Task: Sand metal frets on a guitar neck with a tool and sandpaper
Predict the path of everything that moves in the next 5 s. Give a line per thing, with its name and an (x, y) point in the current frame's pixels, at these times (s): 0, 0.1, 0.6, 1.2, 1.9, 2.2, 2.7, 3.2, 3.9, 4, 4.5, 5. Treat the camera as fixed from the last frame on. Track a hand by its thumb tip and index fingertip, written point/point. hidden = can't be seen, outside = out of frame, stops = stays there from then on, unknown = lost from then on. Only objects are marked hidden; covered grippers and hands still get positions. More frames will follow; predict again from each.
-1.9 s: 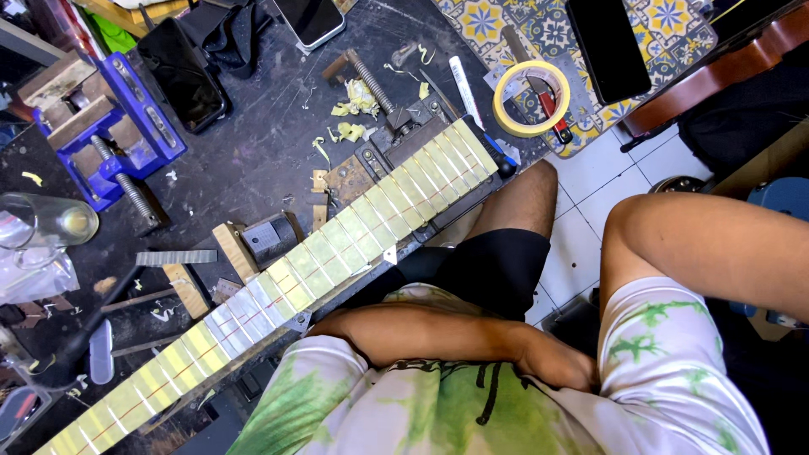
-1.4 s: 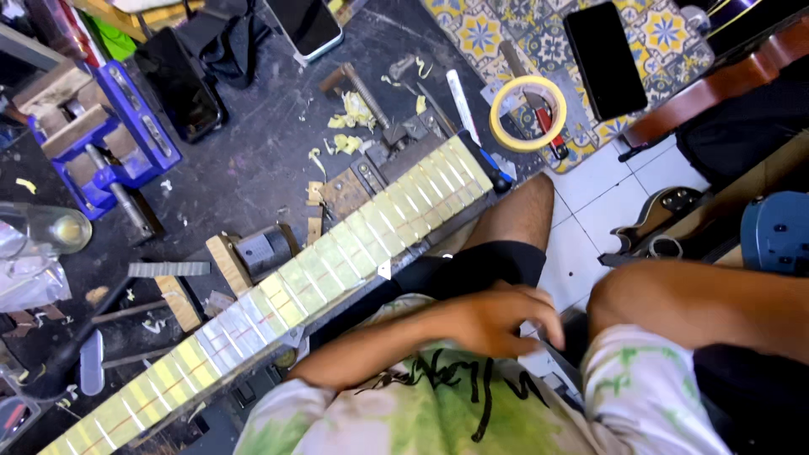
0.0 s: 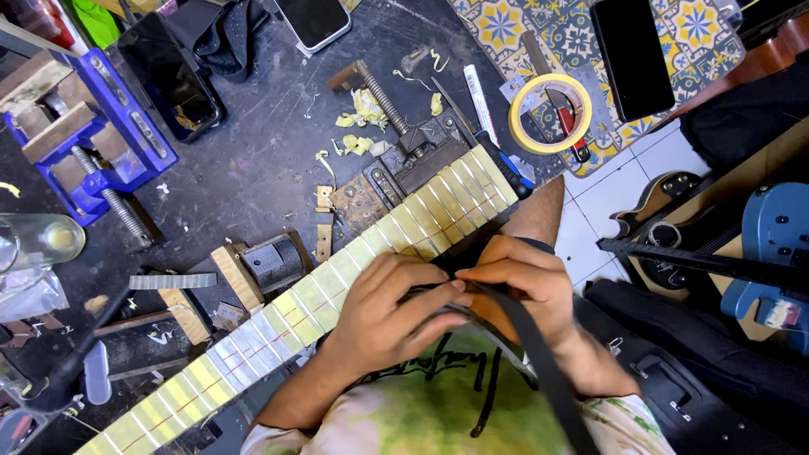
sandpaper strip, dark with yellow backing: (536, 346) (544, 324) (577, 329) (581, 314) (555, 295) (544, 280) (554, 278) (507, 373) (472, 365) stops
left hand: (466, 319)/(458, 284) (467, 312)/(463, 286) (456, 303)/(445, 286) (459, 312)/(440, 294) (447, 317)/(427, 299) (439, 330)/(419, 307) (449, 324)/(431, 299) (468, 310)/(467, 298) (440, 301)/(442, 291) stops
right hand: (453, 297)/(457, 278) (449, 293)/(457, 280) (446, 301)/(447, 284) (455, 306)/(448, 289) (458, 313)/(451, 293) (461, 317)/(455, 305) (470, 313)/(465, 298) (473, 305)/(460, 295) (453, 298)/(442, 278) stops

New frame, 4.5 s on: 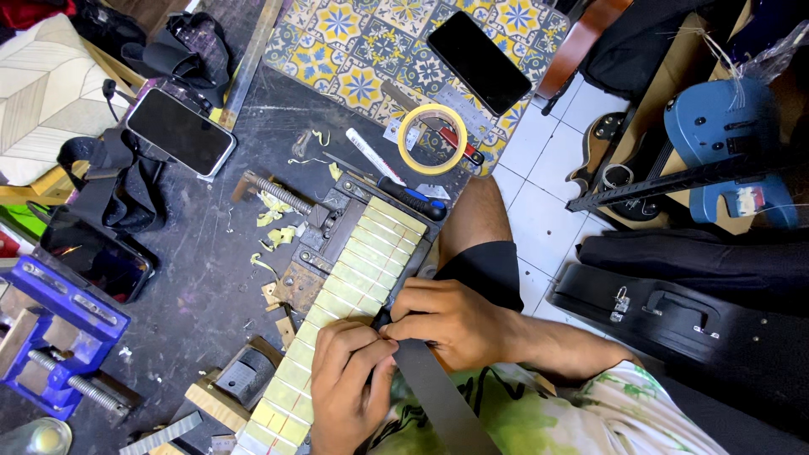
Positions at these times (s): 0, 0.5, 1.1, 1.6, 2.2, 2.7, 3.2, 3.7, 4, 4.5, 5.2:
sandpaper strip, dark with yellow backing: (440, 403) (438, 400) (467, 386) (484, 302) (481, 297) (467, 285) (446, 283) (559, 293) (554, 279) (531, 288) (519, 293)
small brown fret tool: hidden hidden hidden hidden hidden hidden hidden hidden (452, 260) (432, 251) (426, 247)
left hand: (391, 355)/(394, 346) (388, 352)/(393, 343) (402, 355)/(388, 333) (397, 344)/(374, 332) (398, 346)/(373, 340) (399, 356)/(373, 351) (399, 373)/(376, 360) (402, 319)/(369, 295) (390, 302)/(353, 281) (383, 299)/(356, 284) (379, 296)/(357, 281)
right hand: (392, 344)/(384, 337) (391, 345)/(380, 335) (390, 347)/(380, 329) (381, 343)/(375, 324) (385, 347)/(378, 327) (390, 353)/(378, 334) (395, 359)/(382, 348) (420, 307)/(422, 291) (443, 264)/(453, 252) (424, 253)/(434, 242) (418, 249)/(427, 239)

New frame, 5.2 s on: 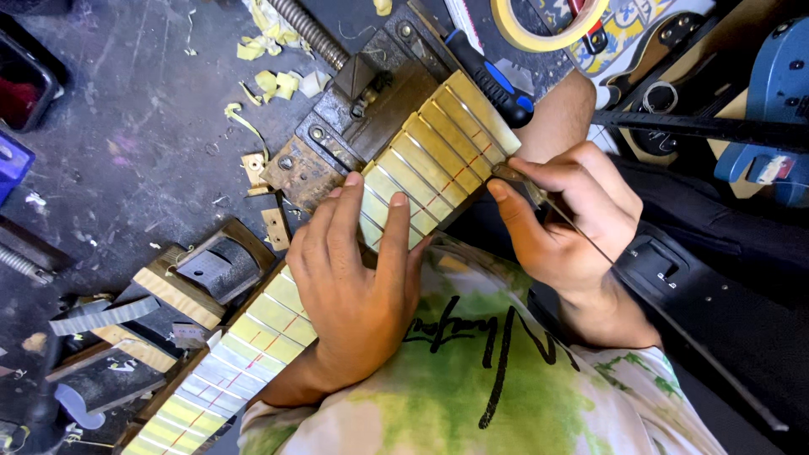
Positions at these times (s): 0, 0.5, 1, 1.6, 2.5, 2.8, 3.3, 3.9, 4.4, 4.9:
sandpaper strip, dark with yellow backing: (638, 291) (675, 131) (606, 286) (623, 296) (549, 225) (503, 170) (483, 178) (584, 267) (509, 221) (406, 135)
small brown fret tool: (509, 174) (556, 168) (525, 175) (511, 171) (494, 150) (499, 157) (507, 169) (517, 181) hidden hidden
right hand: (495, 172)/(515, 164) (568, 183)/(550, 165) (506, 179)/(531, 165) (494, 158)/(513, 155) (480, 136)/(483, 135) (474, 115)/(479, 147) (464, 116)/(470, 120) (501, 164)/(506, 165) (482, 153)/(486, 147) (454, 122)/(459, 121)

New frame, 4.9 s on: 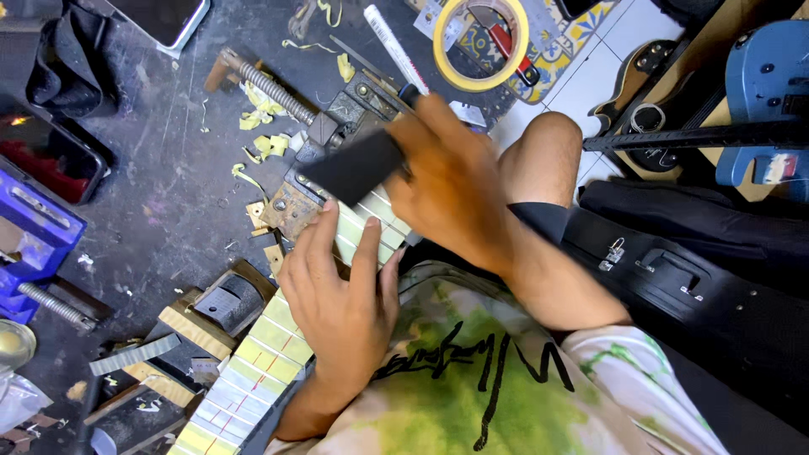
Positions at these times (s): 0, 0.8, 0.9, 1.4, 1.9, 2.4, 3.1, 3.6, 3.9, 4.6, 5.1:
sandpaper strip, dark with yellow backing: (358, 167) (362, 181) (325, 145) (525, 254) (361, 132) (453, 233) (483, 279) (326, 171) (497, 258) (637, 278) (588, 302)
small brown fret tool: hidden hidden hidden (456, 194) hidden hidden hidden hidden hidden (507, 300) (470, 296)
left hand: (395, 245)/(374, 226) (395, 248)/(373, 227) (395, 250)/(375, 227) (391, 245)/(377, 228) (394, 247)/(380, 229) (393, 245)/(377, 227) (395, 246)/(377, 225) (398, 249)/(376, 229) (398, 249)/(378, 229) (493, 319)/(486, 283) (454, 305)/(447, 279)
right hand: (396, 152)/(398, 151) (408, 169)/(410, 156) (401, 162)/(404, 149) (438, 187)/(440, 184) (392, 147)/(396, 142) (422, 177)/(426, 170) (440, 184)/(445, 185) (404, 170)/(411, 159) (473, 212)/(474, 211) (501, 314)/(493, 283) (484, 331)/(461, 289)

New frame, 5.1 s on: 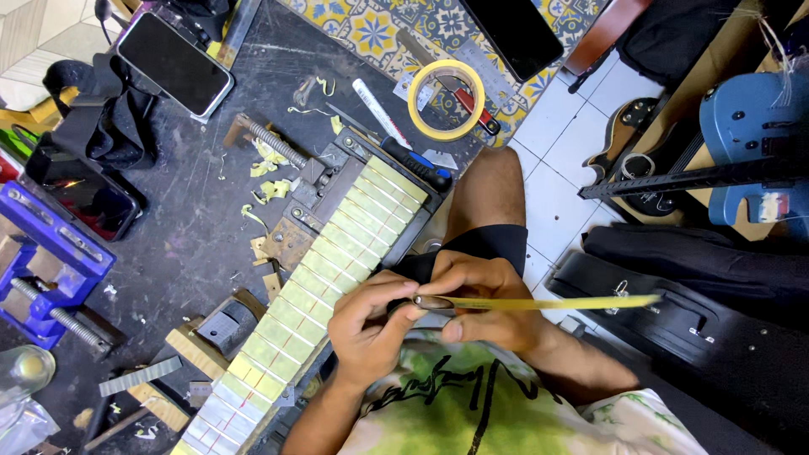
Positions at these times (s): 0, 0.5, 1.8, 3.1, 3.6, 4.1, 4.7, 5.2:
sandpaper strip, dark with yellow backing: (537, 303) (516, 262) (506, 218) (524, 263) (526, 275) (513, 281) (552, 361) (439, 380)
small brown fret tool: (434, 302) (432, 290) (434, 263) (427, 329) (424, 339) (407, 328) (405, 338) hidden
left hand: (420, 310)/(415, 289) (416, 294)/(411, 277) (418, 275)/(404, 258) (422, 347)/(412, 319) (419, 354)/(420, 323) (398, 340)/(401, 316) (406, 346)/(404, 320) (383, 332)/(385, 316)
right hand: (445, 332)/(425, 296) (453, 292)/(436, 277) (457, 257)/(448, 252) (449, 327)/(435, 317) (447, 340)/(436, 328) (440, 326)/(421, 318) (421, 347)/(428, 317) (398, 314)/(403, 308)

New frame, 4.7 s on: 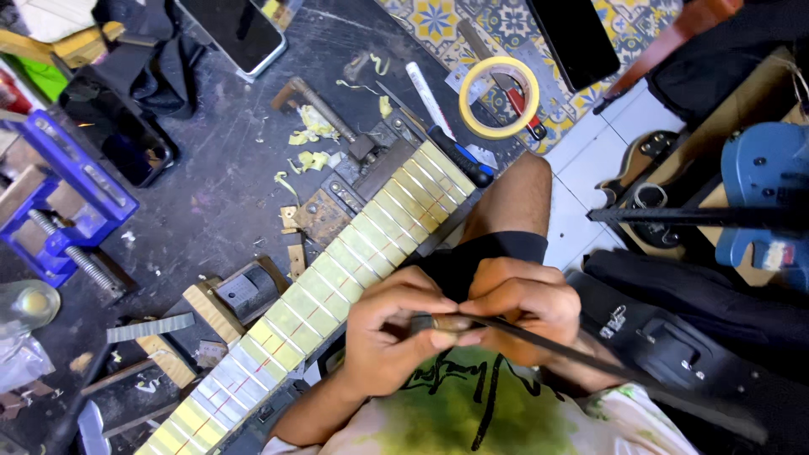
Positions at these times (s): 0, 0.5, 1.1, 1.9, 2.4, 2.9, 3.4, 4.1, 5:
sandpaper strip, dark with yellow backing: (600, 365) (477, 370) (476, 365) (469, 373) (464, 383) (406, 378) (420, 355) (415, 303) (477, 285)
left hand: (449, 332)/(449, 305) (429, 314)/(432, 298) (430, 319)/(428, 305) (418, 333)/(420, 310) (409, 339)/(417, 329) (376, 309)/(386, 311) (388, 305)/(392, 296) (397, 311)/(395, 302) (419, 316)/(415, 309)
right hand: (462, 335)/(470, 306) (436, 300)/(442, 295) (446, 302)/(438, 295) (425, 316)/(423, 302) (428, 323)/(417, 311) (417, 297)/(417, 295) (411, 296)/(426, 286) (421, 302)/(437, 289) (420, 319)/(426, 307)

